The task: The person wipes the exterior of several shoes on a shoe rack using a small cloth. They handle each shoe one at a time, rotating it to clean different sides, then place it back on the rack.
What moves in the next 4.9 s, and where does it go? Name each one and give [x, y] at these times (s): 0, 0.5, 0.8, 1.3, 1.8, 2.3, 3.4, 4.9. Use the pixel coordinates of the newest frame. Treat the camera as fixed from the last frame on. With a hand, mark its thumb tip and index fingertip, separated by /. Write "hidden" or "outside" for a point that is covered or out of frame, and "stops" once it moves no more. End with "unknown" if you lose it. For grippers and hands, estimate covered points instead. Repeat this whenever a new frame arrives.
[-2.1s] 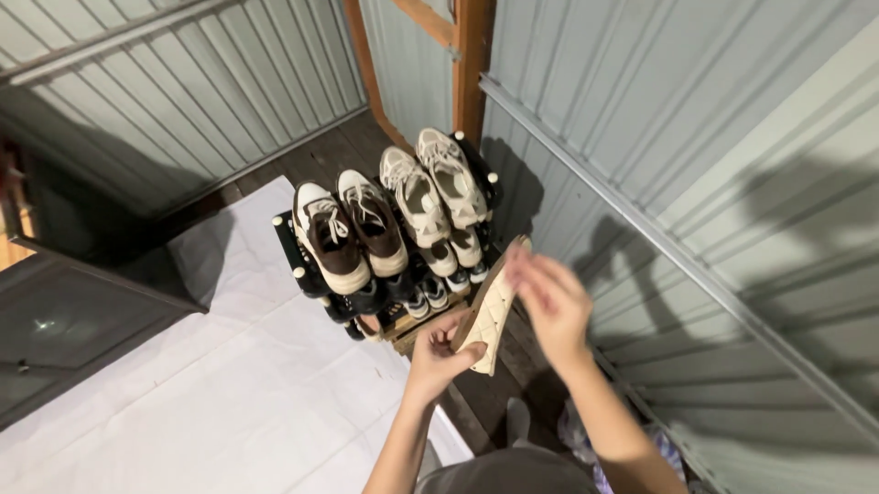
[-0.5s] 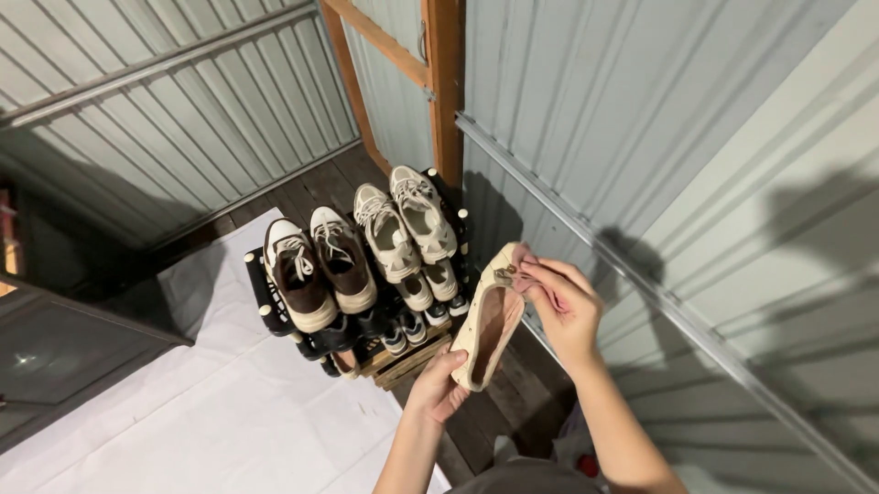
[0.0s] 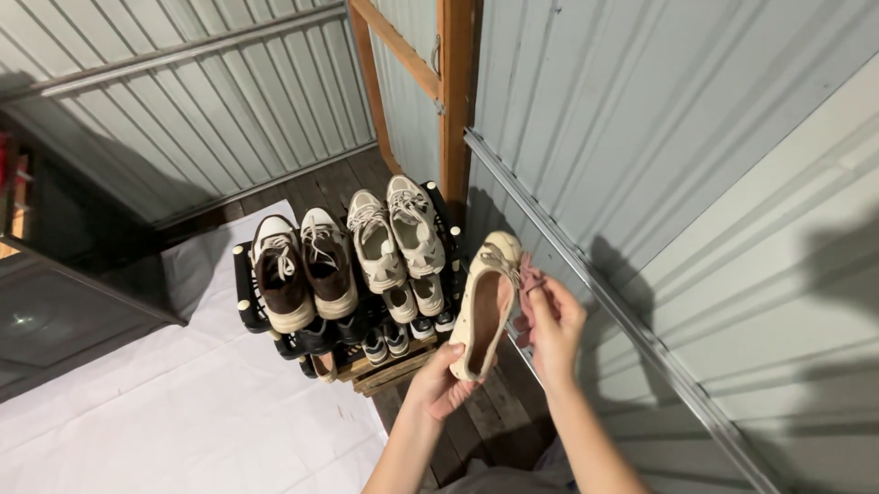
cream quilted ballet flat: [486, 307] [492, 280] [489, 312] [398, 281] [297, 323] [286, 348] [326, 335] [371, 351]
small pink cloth: [529, 291] [497, 322] [498, 255] [381, 351] [377, 354] [337, 386] [349, 379] [414, 378]
left hand: [464, 348]/[488, 336] [502, 340]/[490, 307] [498, 355]/[482, 317] [373, 331]/[392, 317] [308, 338]/[323, 324] [315, 379]/[321, 369] [359, 384]/[342, 360] [353, 359]/[382, 372]
right hand: [532, 290]/[535, 273] [507, 333]/[502, 316] [505, 268]/[503, 252] [396, 360]/[379, 350] [389, 366]/[383, 353] [342, 399]/[339, 388] [357, 392]/[345, 383] [427, 358]/[417, 337]

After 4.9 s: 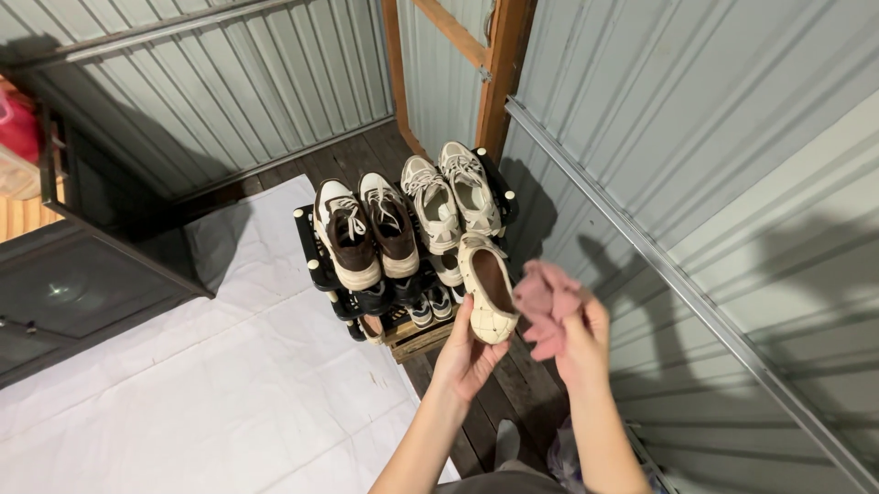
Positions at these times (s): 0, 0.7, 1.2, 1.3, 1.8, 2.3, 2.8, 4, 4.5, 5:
cream quilted ballet flat: [486, 288] [551, 306] [573, 264] [560, 282] [550, 285] [493, 286] [450, 288] [460, 303] [489, 291] [497, 298]
small pink cloth: [545, 306] [564, 295] [569, 295] [588, 262] [592, 259] [512, 279] [430, 317] [546, 266] [527, 238] [533, 235]
left hand: [471, 295]/[496, 308] [564, 332]/[546, 289] [558, 312]/[537, 289] [549, 315]/[529, 296] [538, 317]/[518, 292] [494, 325]/[470, 290] [438, 338]/[422, 301] [467, 364]/[422, 331] [487, 337]/[464, 330] [482, 345]/[461, 347]
right hand: [557, 288]/[547, 268] [560, 306]/[554, 277] [575, 301]/[574, 284] [598, 275]/[595, 254] [603, 268]/[596, 250] [520, 297]/[512, 278] [438, 341]/[429, 322] [563, 254]/[557, 242] [531, 257]/[528, 239] [537, 250]/[533, 236]

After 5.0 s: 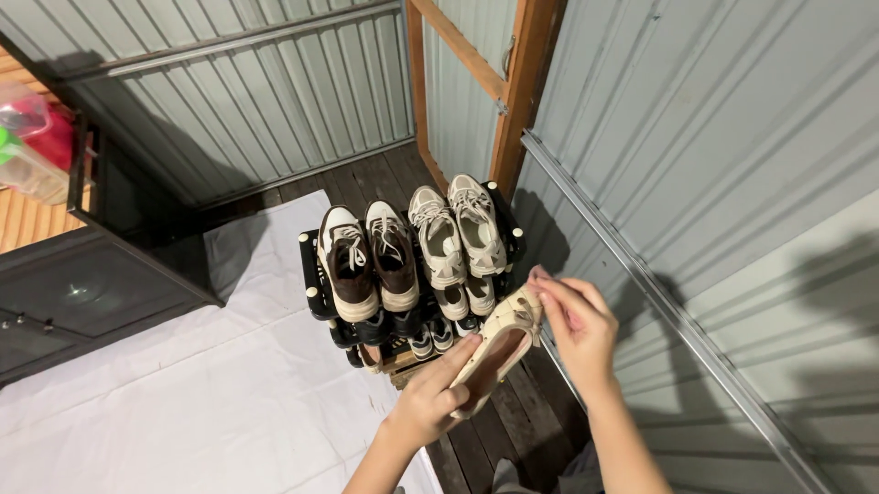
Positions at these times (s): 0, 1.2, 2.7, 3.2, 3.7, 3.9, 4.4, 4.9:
cream quilted ballet flat: [497, 346] [481, 374] [509, 377] [451, 396] [440, 403] [454, 398] [502, 375] [530, 358]
small pink cloth: [540, 281] [531, 321] [551, 331] [493, 348] [467, 366] [501, 357] [551, 335] [579, 312]
left hand: [478, 397]/[456, 396] [451, 420]/[433, 440] [487, 437]/[482, 455] [431, 450]/[421, 467] [425, 452]/[412, 467] [430, 449]/[414, 466] [475, 433]/[468, 447] [518, 412]/[512, 434]
right hand: [544, 297]/[540, 282] [534, 338]/[531, 322] [558, 348]/[552, 332] [496, 364]/[489, 352] [469, 394]/[466, 381] [501, 382]/[501, 366] [551, 350]/[548, 337] [579, 333]/[574, 323]

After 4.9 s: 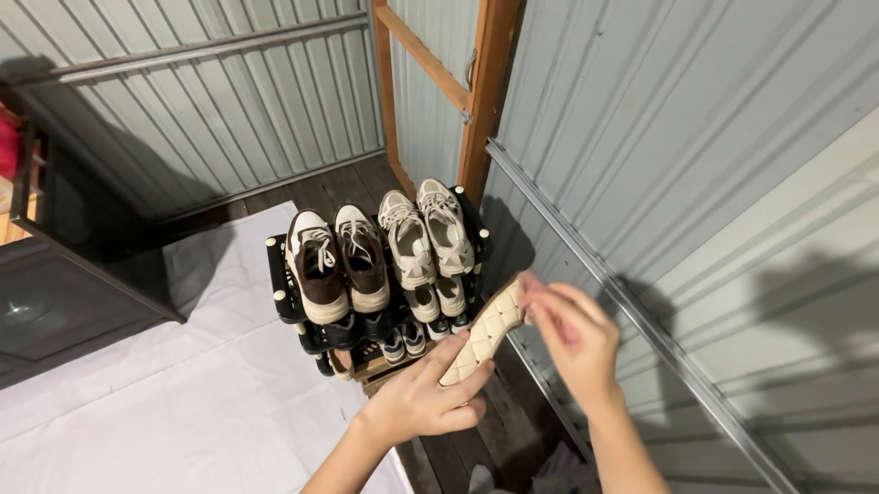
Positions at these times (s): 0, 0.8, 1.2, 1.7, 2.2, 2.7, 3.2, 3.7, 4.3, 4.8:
cream quilted ballet flat: [488, 332] [483, 338] [435, 358] [359, 408] [342, 398] [418, 347] [506, 325] [585, 292] [560, 286] [470, 295]
small pink cloth: [532, 288] [522, 291] [483, 309] [424, 340] [412, 349] [461, 340] [557, 301] [640, 260] [619, 252] [497, 290]
left hand: [478, 382]/[472, 402] [472, 392]/[470, 408] [410, 416]/[389, 436] [314, 476]/[303, 479] [329, 442]/[287, 442] [415, 376]/[377, 367] [509, 351]/[472, 340] [587, 321]/[554, 306] [536, 325]/[520, 311] [445, 338]/[431, 320]
right hand: [532, 307]/[527, 298] [527, 307]/[524, 294] [488, 325]/[483, 312] [429, 360]/[427, 345] [413, 371]/[412, 354] [464, 361]/[462, 345] [554, 320]/[553, 308] [635, 277]/[634, 267] [620, 267]/[618, 254] [502, 305]/[501, 295]

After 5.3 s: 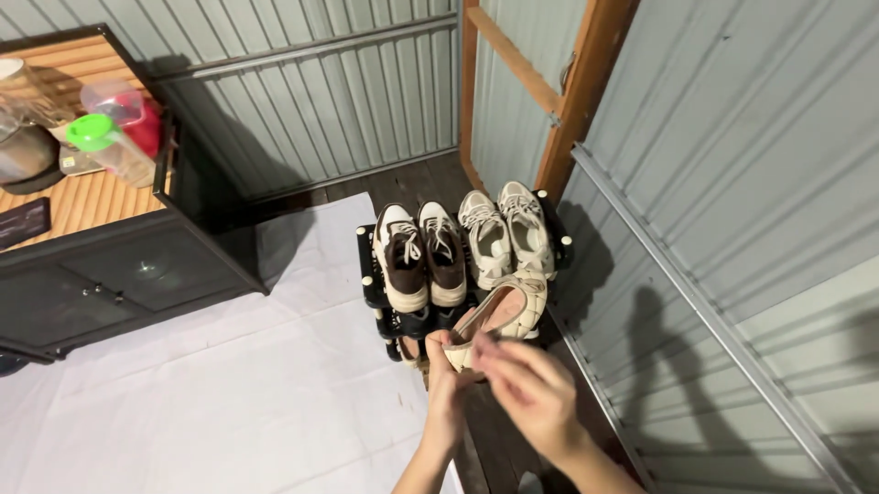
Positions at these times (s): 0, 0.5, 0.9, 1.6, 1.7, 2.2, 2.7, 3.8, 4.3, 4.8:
cream quilted ballet flat: [497, 320] [494, 349] [531, 344] [529, 328] [530, 330] [539, 334] [542, 373] [483, 365] [553, 397] [586, 360]
small pink cloth: [485, 350] [528, 339] [516, 369] [511, 365] [516, 368] [553, 392] [593, 421] [558, 372] [629, 374] [699, 400]
left hand: [469, 378]/[454, 347] [454, 406]/[451, 366] [481, 395]/[476, 366] [469, 362]/[480, 353] [469, 360]/[483, 356] [481, 361]/[505, 362] [526, 374]/[551, 372] [532, 383]/[471, 346] [559, 444]/[555, 378] [554, 387]/[596, 344]
right hand: [488, 369]/[486, 358] [525, 359]/[524, 345] [514, 387]/[520, 377] [518, 383]/[511, 371] [518, 385]/[515, 372] [543, 391]/[544, 348] [608, 425]/[579, 398] [557, 397]/[564, 378] [637, 375]/[644, 359] [727, 383]/[709, 378]

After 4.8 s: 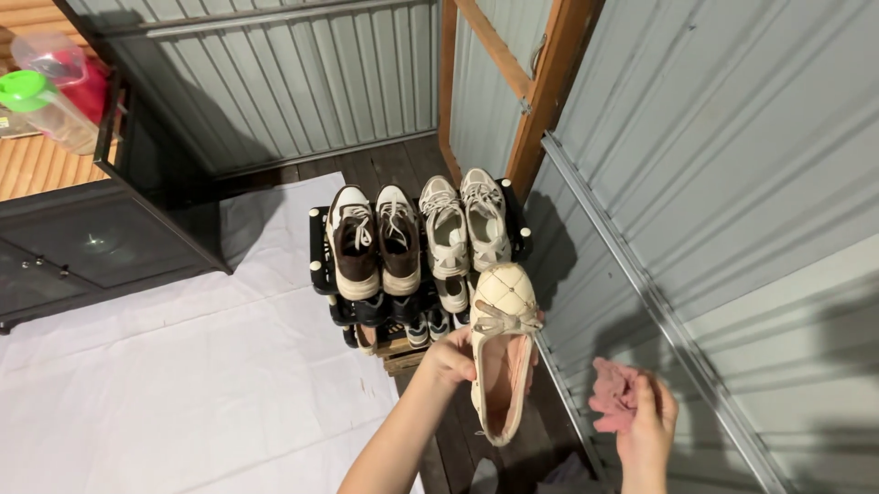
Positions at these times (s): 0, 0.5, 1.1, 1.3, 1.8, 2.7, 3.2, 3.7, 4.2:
cream quilted ballet flat: [503, 351] [485, 326] [427, 422] [423, 423] [416, 395] [402, 357] [400, 357] [402, 360] [381, 358]
small pink cloth: [615, 394] [562, 391] [442, 454] [423, 455] [403, 425] [388, 358] [387, 357] [389, 359] [440, 368]
left hand: [469, 376]/[516, 336] [488, 329]/[490, 311] [409, 409]/[413, 404] [387, 416]/[387, 414] [362, 410]/[360, 407] [373, 360]/[372, 344] [372, 351]/[374, 340] [373, 357]/[367, 329] [407, 369]/[401, 343]
right hand: [642, 378]/[627, 373] [548, 389]/[552, 346] [429, 449]/[426, 444] [415, 446]/[415, 443] [402, 415]/[402, 414] [388, 351]/[387, 349] [389, 350]/[387, 347] [390, 353]/[387, 340] [447, 349]/[448, 366]

